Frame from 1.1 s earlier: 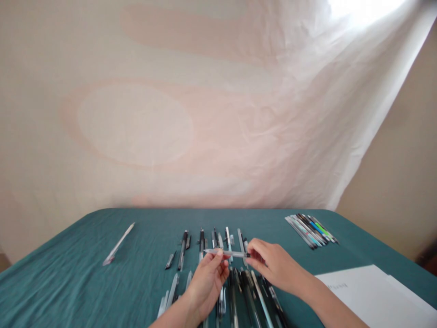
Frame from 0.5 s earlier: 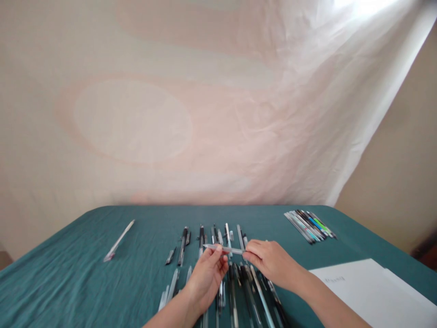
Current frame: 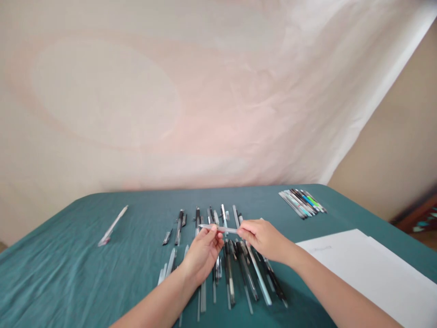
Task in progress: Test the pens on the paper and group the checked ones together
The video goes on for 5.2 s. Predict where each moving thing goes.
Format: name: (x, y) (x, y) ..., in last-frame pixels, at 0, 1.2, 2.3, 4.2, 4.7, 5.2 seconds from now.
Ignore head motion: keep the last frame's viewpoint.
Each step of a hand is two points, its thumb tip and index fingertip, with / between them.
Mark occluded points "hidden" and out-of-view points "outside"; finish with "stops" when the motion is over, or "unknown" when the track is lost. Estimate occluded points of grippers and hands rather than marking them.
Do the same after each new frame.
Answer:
translucent pen with black end: (221, 229) (331, 222) (368, 240) (371, 241) (350, 238) (271, 221)
left hand: (217, 228)/(216, 228) (274, 311)/(290, 291) (280, 319)/(298, 302) unknown
right hand: (239, 231)/(246, 242) (315, 221)/(315, 224) (347, 237)/(352, 244) (348, 237)/(353, 244) (326, 227)/(317, 227) (265, 222)/(263, 218)

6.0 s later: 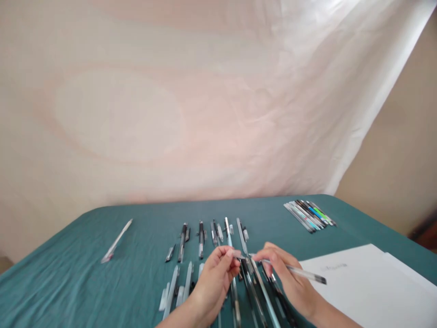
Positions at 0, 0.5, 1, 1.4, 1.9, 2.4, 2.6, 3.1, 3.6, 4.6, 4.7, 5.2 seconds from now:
translucent pen with black end: (287, 268) (276, 268) (276, 272) (272, 276) (254, 257) (253, 254) (253, 254) (243, 254) (261, 241) (293, 212) (292, 212) (296, 216)
small clear pen cap: (236, 253) (237, 255) (243, 260) (237, 259) (226, 247) (228, 243) (228, 242) (223, 238) (240, 231) (284, 204) stops
left hand: (232, 250)/(234, 253) (235, 254)/(234, 252) (238, 256)/(239, 259) (240, 258)/(235, 257) (231, 249)/(225, 243) (238, 261)/(224, 238) (238, 262)/(224, 237) (234, 259)/(217, 231) (242, 270)/(230, 240) (242, 284)/(246, 261) (242, 284)/(246, 262) (245, 283)/(250, 266)
right hand: (271, 254)/(257, 260) (261, 263)/(259, 269) (259, 268)/(255, 274) (258, 271)/(250, 271) (266, 251)/(256, 259) (270, 252)/(260, 259) (270, 253)/(260, 260) (256, 260)/(245, 260) (273, 244)/(270, 250) (296, 215)/(299, 219) (296, 215)/(297, 217) (276, 243)/(276, 253)

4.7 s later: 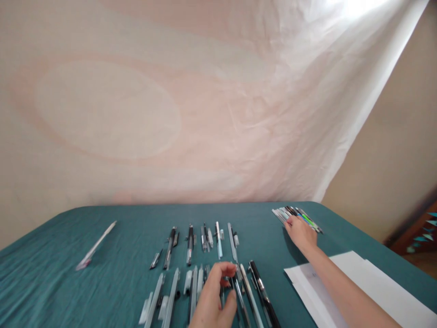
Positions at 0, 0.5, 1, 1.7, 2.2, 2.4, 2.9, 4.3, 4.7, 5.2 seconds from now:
black pen: (263, 291) (263, 291) (268, 297) (280, 294) (280, 283) (276, 287) (278, 293) (275, 288) (271, 287) (252, 269)
thin pen refill: hidden hidden hidden hidden (270, 287) (263, 287) (229, 239) (240, 241) hidden hidden
left hand: (231, 295)/(236, 271) (234, 294)/(241, 276) (234, 295)/(242, 278) (246, 293)/(256, 283) (262, 265)/(260, 263) (259, 265)/(258, 272) (227, 233)/(228, 239) (245, 249)/(247, 250) (259, 266)/(258, 265) (243, 246)/(241, 245)
right hand: (287, 222)/(288, 224) (267, 251)/(267, 261) (264, 292)/(261, 274) (276, 287)/(265, 267) (266, 277)/(260, 263) (262, 279)/(258, 266) (262, 287)/(257, 283) (261, 285)/(257, 280) (259, 280)/(255, 280) (260, 278)/(258, 282)

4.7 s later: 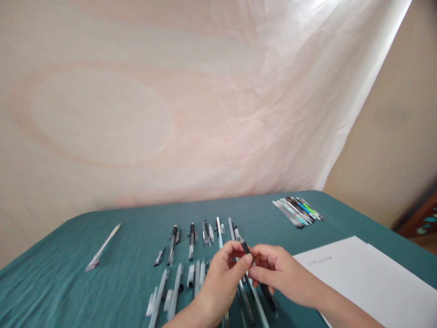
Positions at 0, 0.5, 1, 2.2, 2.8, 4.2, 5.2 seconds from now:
black pen: (258, 275) (239, 259) (241, 271) (245, 275) (245, 274) (246, 275) (246, 278)
small metal pen tip cone: hidden hidden hidden (264, 244) (264, 234) (258, 249) (262, 254)
left hand: (250, 256)/(251, 255) (235, 238)/(234, 238) (246, 249)/(247, 250) (258, 263)/(259, 261) (255, 261)/(258, 260) (255, 263)/(258, 263) (258, 269)/(259, 268)
right hand: (251, 269)/(248, 270) (256, 268)/(254, 271) (269, 277)/(266, 281) (269, 240)/(263, 244) (271, 237)/(259, 235) (260, 248)/(258, 249) (263, 257)/(262, 262)

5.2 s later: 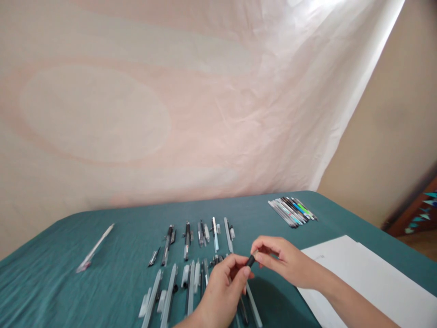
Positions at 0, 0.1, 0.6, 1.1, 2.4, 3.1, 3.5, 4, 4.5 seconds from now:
black pen: (240, 277) (240, 277) (241, 280) (239, 278) (235, 273) (238, 274) (221, 261) (226, 266) (229, 265)
small metal pen tip cone: (256, 253) (257, 254) (262, 265) (259, 257) (256, 254) hidden hidden hidden hidden
left hand: (252, 268)/(253, 267) (253, 270)/(254, 267) (253, 276)/(260, 277) (250, 271)/(258, 268) (246, 268)/(255, 263) (245, 271)/(253, 267) (229, 240)/(230, 237) (220, 240)/(220, 233) (224, 240)/(224, 236)
right hand: (257, 256)/(256, 261) (257, 257)/(258, 264) (255, 254)/(275, 284) (261, 262)/(260, 267) (257, 254)/(259, 263) (255, 256)/(263, 270) (251, 269)/(258, 264) (235, 320)/(223, 292) (236, 308)/(229, 298)

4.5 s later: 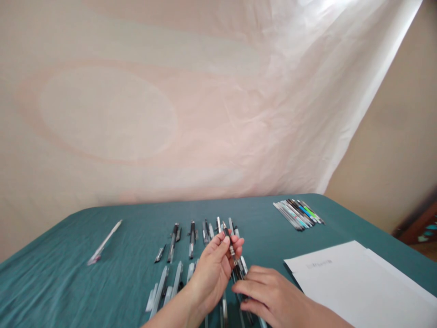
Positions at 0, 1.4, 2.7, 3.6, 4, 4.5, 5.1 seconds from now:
black pen: (235, 264) (363, 242) (374, 256) stops
small metal pen tip cone: hidden (326, 244) (340, 256) stops
left hand: (230, 239)/(230, 235) (277, 316)/(279, 300) (283, 324)/(283, 298) stops
right hand: (242, 307)/(235, 297) (341, 237)/(337, 239) (344, 254)/(349, 262) stops

